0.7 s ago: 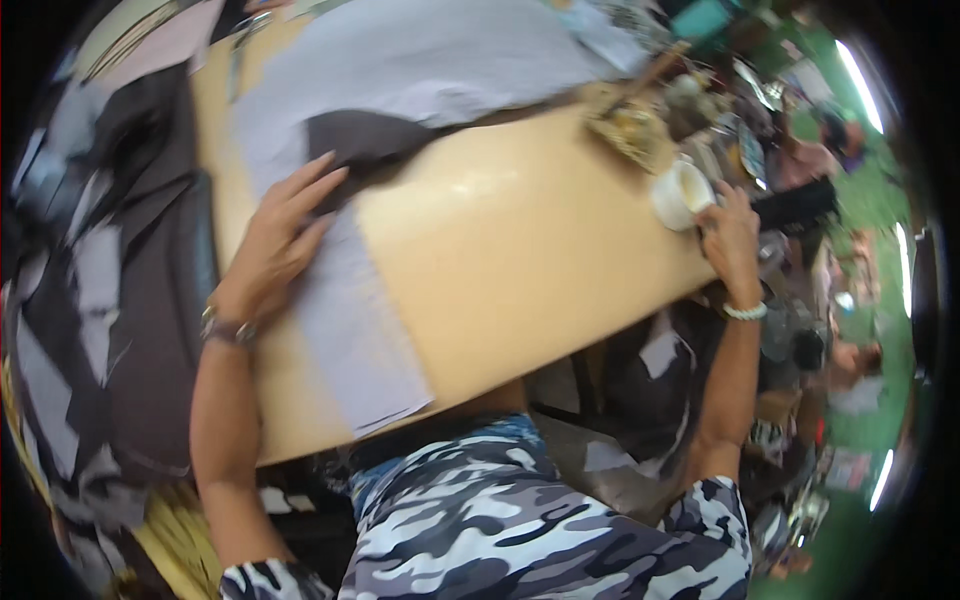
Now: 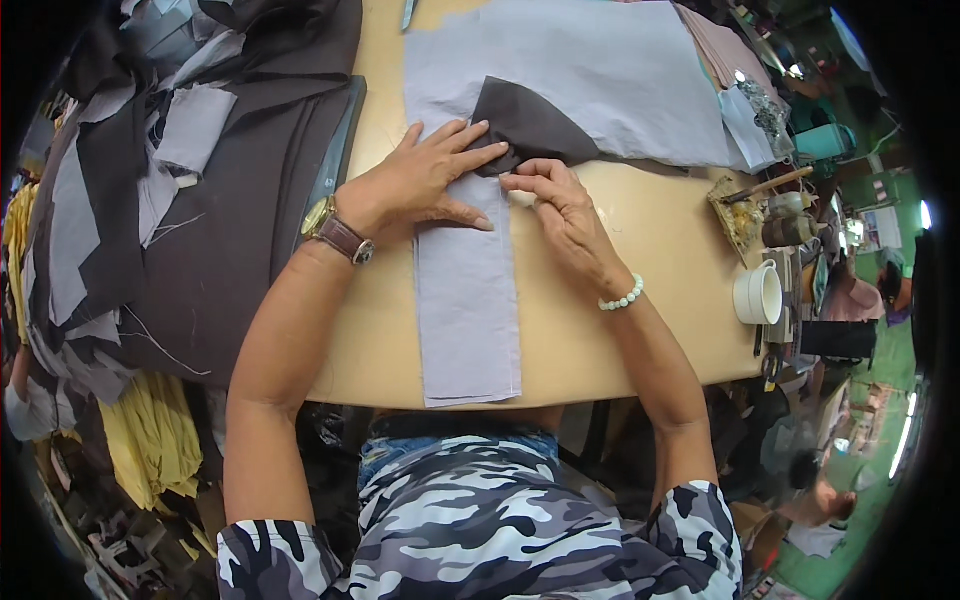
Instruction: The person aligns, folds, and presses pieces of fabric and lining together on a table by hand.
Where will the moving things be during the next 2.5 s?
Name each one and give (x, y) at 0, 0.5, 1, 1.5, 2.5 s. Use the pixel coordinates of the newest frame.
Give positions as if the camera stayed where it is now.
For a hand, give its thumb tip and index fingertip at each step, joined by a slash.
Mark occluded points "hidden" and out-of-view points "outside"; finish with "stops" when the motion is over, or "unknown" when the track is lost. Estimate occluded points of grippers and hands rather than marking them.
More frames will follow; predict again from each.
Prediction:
right hand: (545, 204)/(507, 185) (536, 202)/(503, 182) (542, 198)/(510, 187) (537, 194)/(503, 185) (537, 251)/(507, 241)

